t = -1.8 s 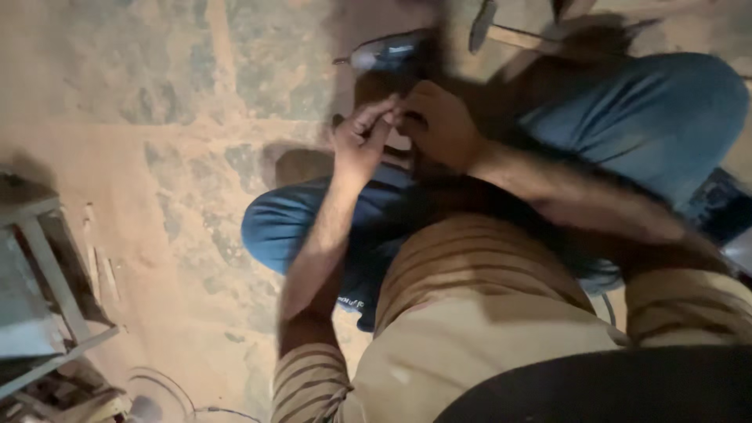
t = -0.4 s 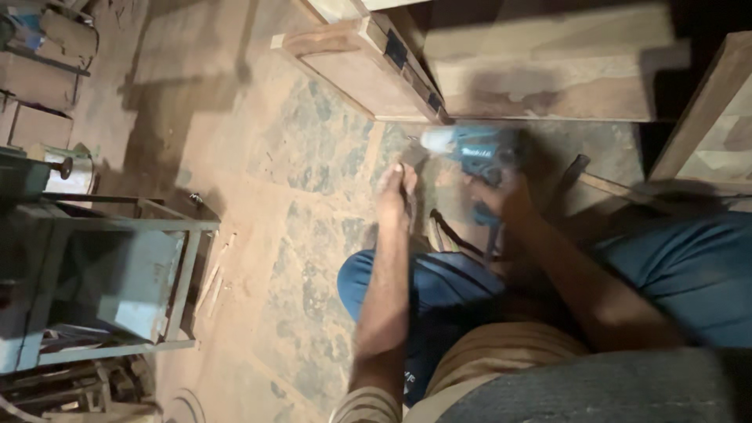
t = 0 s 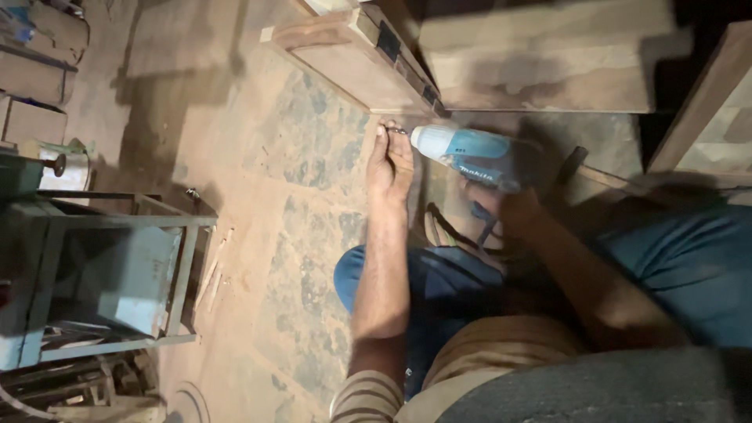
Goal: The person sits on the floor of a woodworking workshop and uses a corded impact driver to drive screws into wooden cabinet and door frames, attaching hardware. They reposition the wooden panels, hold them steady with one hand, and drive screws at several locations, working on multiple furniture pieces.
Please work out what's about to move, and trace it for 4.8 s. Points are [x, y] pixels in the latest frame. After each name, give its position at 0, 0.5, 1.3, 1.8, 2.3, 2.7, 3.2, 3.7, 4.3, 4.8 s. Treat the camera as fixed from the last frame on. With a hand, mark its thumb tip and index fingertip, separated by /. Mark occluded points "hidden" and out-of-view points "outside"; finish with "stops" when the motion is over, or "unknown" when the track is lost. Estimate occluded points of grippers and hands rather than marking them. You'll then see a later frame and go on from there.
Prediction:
blue Makita corded impact driver: [479, 157] [489, 154] [489, 69] [475, 58] [471, 61] [469, 51] [470, 54] [477, 55] [481, 49] [474, 49]
small dark screw: [392, 128] [402, 125] [404, 37] [396, 32] stops
left hand: [379, 127]/[384, 117] [391, 122]/[395, 114] [411, 43]/[408, 31] [403, 40]/[397, 27] [400, 40]/[395, 27] [399, 37]/[396, 25] [348, 37]/outside [360, 43]/outside stops
right hand: [466, 184]/[472, 149] [476, 188]/[477, 162] [465, 99]/[466, 87] [457, 89]/[461, 66] [455, 92]/[456, 69] [455, 86]/[455, 47] [457, 84]/[455, 51] [465, 90]/[462, 56] [469, 85]/[466, 52] [466, 77]/[462, 52]

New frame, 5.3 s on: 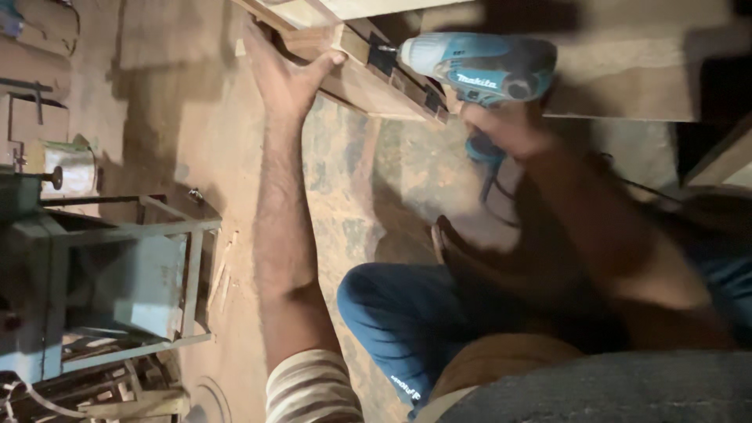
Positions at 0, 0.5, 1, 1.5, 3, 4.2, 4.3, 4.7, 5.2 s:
blue Makita corded impact driver: [482, 71] [493, 72] [488, 67] [491, 52] [495, 61] [670, 67] [684, 74] [589, 82] [507, 155]
left hand: [340, 59]/[260, 9] [336, 59]/[269, 11] [341, 60]/[257, 8] [342, 60]/[264, 9] [344, 87]/[322, 84] [475, 162]/[477, 158] [489, 145]/[491, 140] [512, 133]/[513, 128] [483, 164]/[485, 162]
right hand: [462, 110]/[463, 74] [472, 114]/[466, 97] [462, 108]/[459, 96] [464, 87]/[464, 77] [468, 96]/[468, 84] [629, 70]/[612, 76] [648, 62]/[628, 63] [560, 87]/[551, 88] [486, 161]/[481, 160]

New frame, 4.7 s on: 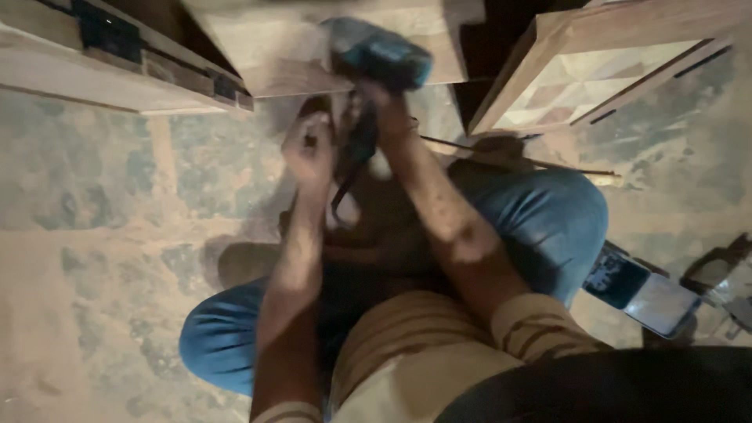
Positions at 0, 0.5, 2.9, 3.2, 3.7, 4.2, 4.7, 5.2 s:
blue Makita corded impact driver: [376, 56] [323, 138] [315, 146] [315, 146] [315, 146] [322, 154] [316, 150] [312, 157]
left hand: [321, 116]/[320, 111] [301, 154]/[302, 152] [67, 132]/[83, 118] [19, 123]/[5, 128] [305, 163]/[307, 161] [254, 147]/[259, 141] [227, 150]/[228, 141] [216, 151]/[220, 141]
right hand: [352, 63]/[344, 64] [303, 150]/[298, 149] [320, 156]/[314, 145] [315, 162]/[311, 158] [301, 166]/[310, 161] [331, 168]/[345, 166] [307, 158]/[305, 167] [308, 190]/[306, 183]

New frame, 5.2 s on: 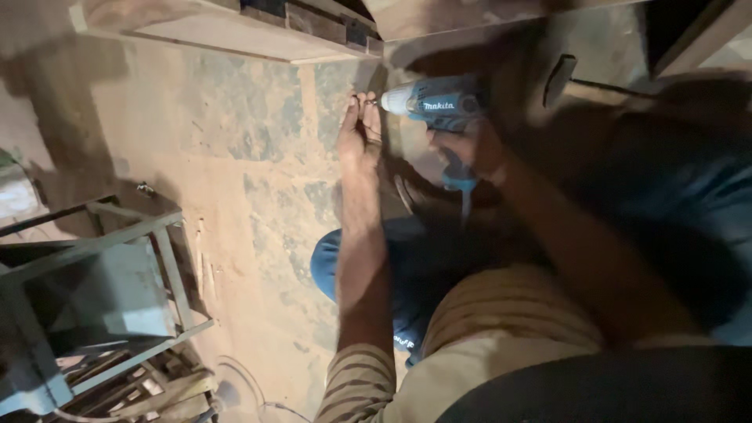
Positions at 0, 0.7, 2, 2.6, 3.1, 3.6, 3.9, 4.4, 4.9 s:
blue Makita corded impact driver: [439, 103] [434, 105] [445, 71] [441, 78] [466, 55] [469, 49] [472, 47] stops
small dark screw: [365, 101] [357, 99] [364, 64] [361, 66] [384, 31] [383, 21] [383, 17] [386, 14] [389, 14]
left hand: [350, 97]/[354, 87] [348, 101]/[349, 93] [354, 69]/[359, 60] [347, 68]/[350, 59] [366, 62]/[364, 62] [372, 37]/[326, 49] [371, 37]/[318, 50] [365, 38]/[308, 60] [361, 30]/[307, 60]
right hand: [432, 140]/[430, 132] [424, 137]/[424, 127] [437, 111]/[433, 96] [437, 118]/[437, 107] [453, 91]/[443, 84] [456, 88]/[448, 81] [458, 85]/[451, 76] [461, 85]/[452, 79] [461, 82]/[456, 73]

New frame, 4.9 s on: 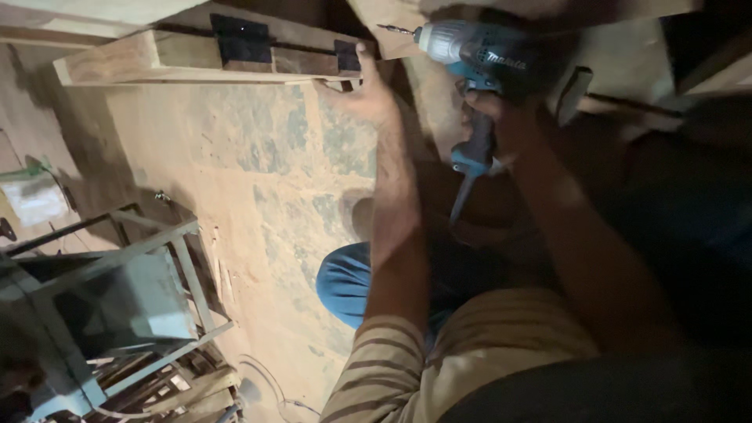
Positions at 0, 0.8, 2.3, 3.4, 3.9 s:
blue Makita corded impact driver: [486, 55] [469, 66] [449, 63] [440, 62] [448, 58]
wooden cabinet door with black hinges: [219, 56] [219, 60] [219, 60] [219, 60] [217, 76]
small dark screw: [388, 27] [379, 48] [367, 52] stops
left hand: [361, 41]/[307, 74] [364, 44]/[305, 77] [364, 45]/[306, 78] [363, 44]/[303, 76] [372, 110]/[340, 101]
right hand: [469, 96]/[464, 86] [450, 104]/[447, 98] [437, 104]/[443, 107] [428, 102]/[426, 94] [436, 97]/[434, 92]

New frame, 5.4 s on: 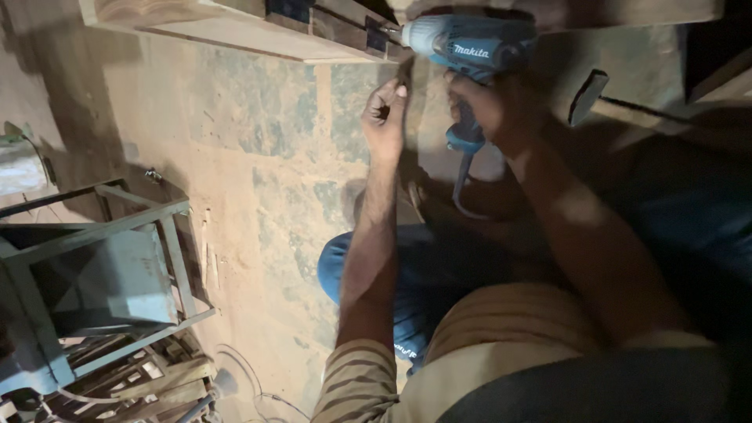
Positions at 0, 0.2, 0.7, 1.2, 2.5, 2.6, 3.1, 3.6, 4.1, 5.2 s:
blue Makita corded impact driver: [470, 47] [469, 44] [474, 42] [487, 53] [448, 229] stops
wooden cabinet door with black hinges: [253, 24] [253, 24] [253, 24] [253, 24] [281, 121] [307, 118] outside outside outside outside
small dark screw: [387, 29] [385, 29] [387, 29] [405, 33] hidden hidden hidden hidden hidden hidden
left hand: [402, 90]/[397, 80] [398, 83]/[394, 73] [375, 42]/[392, 19] [388, 23]/[404, 7] [262, 178]/[285, 179] [337, 214]/[344, 193] [410, 142]/[421, 137] [403, 160]/[412, 155] [409, 182]/[417, 177] [428, 218]/[435, 204]
right hand: [450, 79]/[449, 82] [449, 77]/[446, 78] [454, 78]/[458, 72] [468, 75]/[468, 84] [460, 173]/[475, 123] [436, 182]/[443, 127] [505, 15]/outside [505, 47]/[521, 2] [509, 51]/outside [508, 35]/outside

